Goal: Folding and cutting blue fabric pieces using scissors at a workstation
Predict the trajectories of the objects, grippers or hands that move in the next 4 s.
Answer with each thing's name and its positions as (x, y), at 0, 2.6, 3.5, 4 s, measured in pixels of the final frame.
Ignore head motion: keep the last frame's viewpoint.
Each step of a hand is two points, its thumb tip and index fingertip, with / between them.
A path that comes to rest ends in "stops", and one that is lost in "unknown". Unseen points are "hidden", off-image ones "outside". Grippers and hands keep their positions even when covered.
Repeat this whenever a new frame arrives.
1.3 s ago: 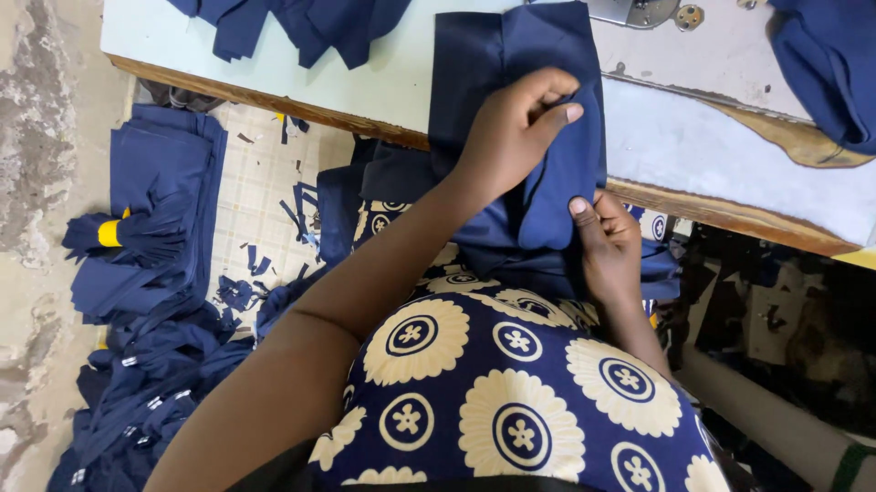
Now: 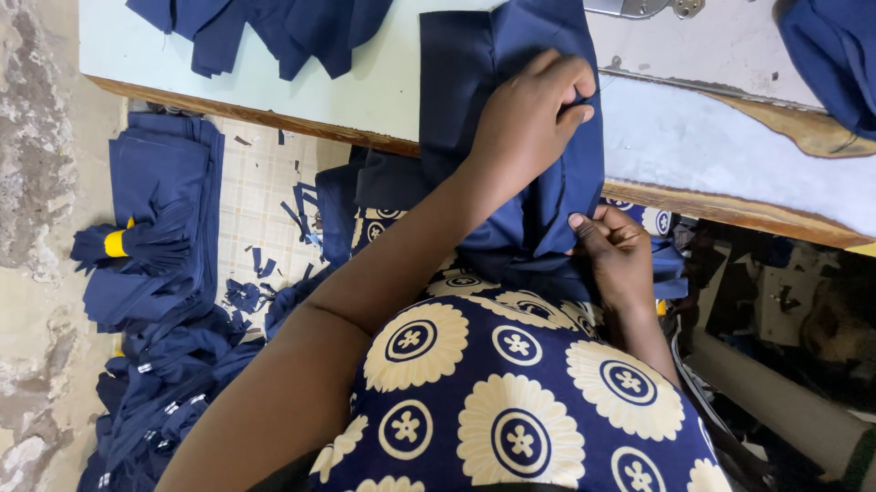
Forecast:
long navy fabric panel: (486, 157) (609, 134) (519, 127) (517, 102)
small rounded navy fabric piece: (568, 184) (623, 81) (583, 62) (586, 60)
left hand: (585, 113)/(579, 99) (611, 56)/outside (592, 111)/(595, 101) (602, 141)/(605, 116)

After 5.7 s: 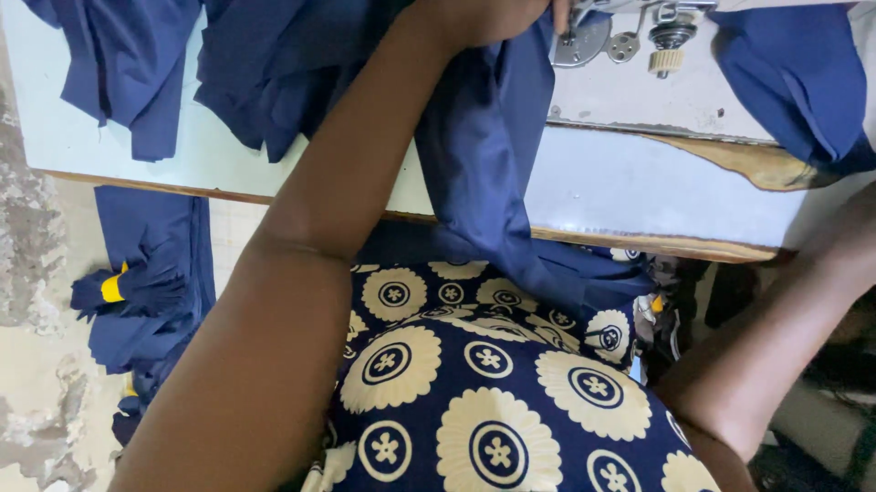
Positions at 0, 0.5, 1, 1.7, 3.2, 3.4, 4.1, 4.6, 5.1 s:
long navy fabric panel: hidden hidden (314, 64) (264, 269) stops
long navy fabric panel: hidden hidden hidden hidden (490, 160) (497, 251) (532, 271) (479, 249) (509, 256)
long navy fabric panel: hidden hidden hidden hidden (518, 225) (507, 310) (516, 337) (523, 339) (523, 339)

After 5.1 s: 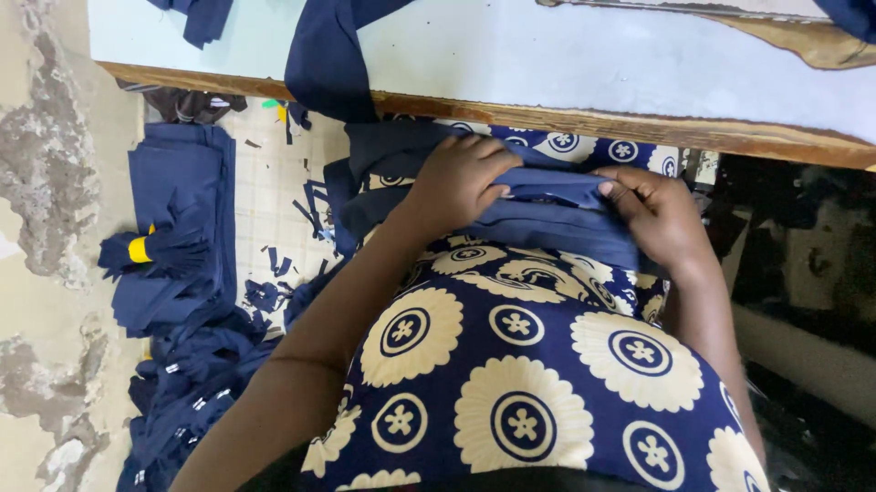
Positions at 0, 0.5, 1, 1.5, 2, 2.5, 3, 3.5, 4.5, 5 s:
long navy fabric panel: (534, 184) (521, 179) (470, 180) (502, 210) (440, 147) (442, 87) (520, 120) (524, 68) (493, 37) (493, 37)
left hand: (506, 190)/(519, 165) (519, 139)/(520, 140) (469, 97)/(472, 97) (539, 133)/(537, 125) (280, 4)/(274, 18) (479, 277)/(467, 283) (560, 45)/(568, 16) (552, 50)/outside (688, 109)/(692, 96) (598, 49)/(590, 40)
right hand: (603, 186)/(590, 179) (618, 196)/(608, 167) (625, 203)/(579, 211) (563, 128)/(561, 100) (622, 118)/(606, 115) (564, 8)/(541, 17) (574, 174)/(556, 176) outside (758, 85)/outside (598, 123)/(619, 125)

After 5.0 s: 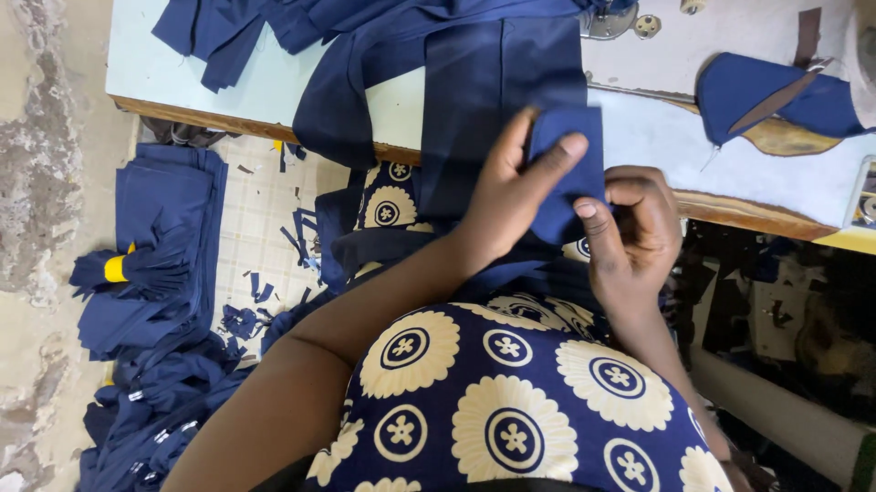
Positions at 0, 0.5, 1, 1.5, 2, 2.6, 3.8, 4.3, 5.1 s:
long navy fabric panel: (479, 123) (486, 135) (496, 129) (494, 133) (496, 145) (505, 152) (588, 137) (589, 135) (536, 132)
small rounded navy fabric piece: (565, 175) (545, 186) (574, 154) (574, 162) (568, 169) (566, 168) (610, 75) (611, 68) (592, 65)
left hand: (580, 141)/(573, 131) (550, 120)/(573, 94) (579, 96)/(582, 96) (583, 105)/(604, 50) (560, 147)/(580, 128) (541, 146)/(584, 133) (588, 93)/(608, 45) (596, 72)/(617, 27) (551, 56)/(606, 39)
right hand: (579, 200)/(596, 202) (551, 210)/(554, 230) (572, 209)/(567, 217) (570, 208)/(577, 232) (574, 214)/(572, 212) (572, 216)/(570, 205) unknown

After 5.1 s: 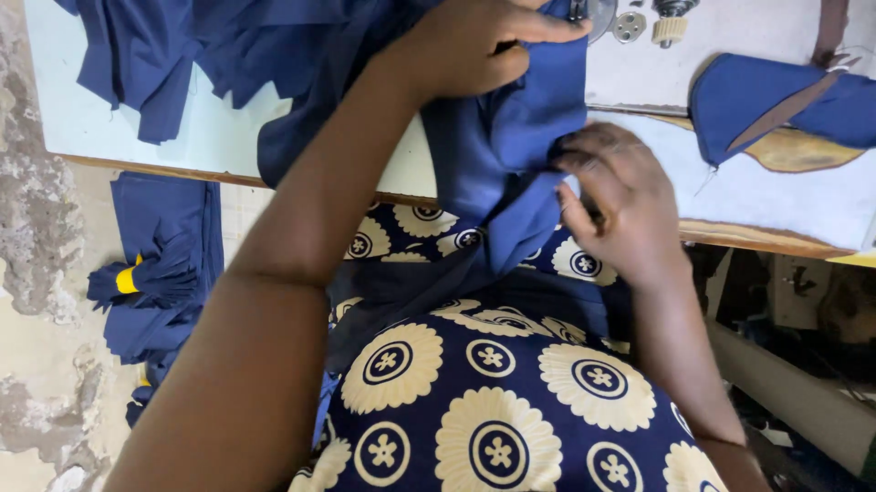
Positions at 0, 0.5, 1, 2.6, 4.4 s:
small rounded navy fabric piece: (541, 102) (540, 75) (524, 75) hidden hidden
left hand: (518, 50)/(582, 24) (548, 138)/(554, 116) (531, 102)/(518, 71) (540, 41)/(571, 22) unknown
right hand: (563, 179)/(560, 161) (555, 197)/(547, 180) (525, 163)/(528, 142) (551, 111)/(531, 104) (589, 289)/(586, 279)

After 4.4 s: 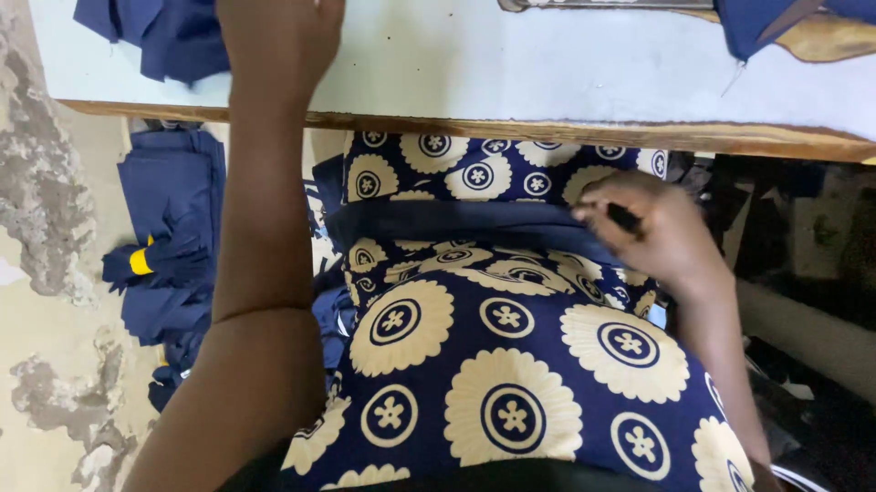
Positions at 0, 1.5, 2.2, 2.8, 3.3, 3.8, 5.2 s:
long navy fabric panel: (472, 223) (666, 290) (445, 108) (418, 87) stops
small rounded navy fabric piece: (773, 16) (773, 16) (773, 16) outside (713, 120) (654, 107) (612, 155)
brown fabric strip: (791, 16) (791, 16) (791, 16) outside (764, 91) hidden hidden
right hand: (588, 215)/(585, 205) outside (765, 66)/(763, 70) outside (790, 148)/(790, 118) outside outside

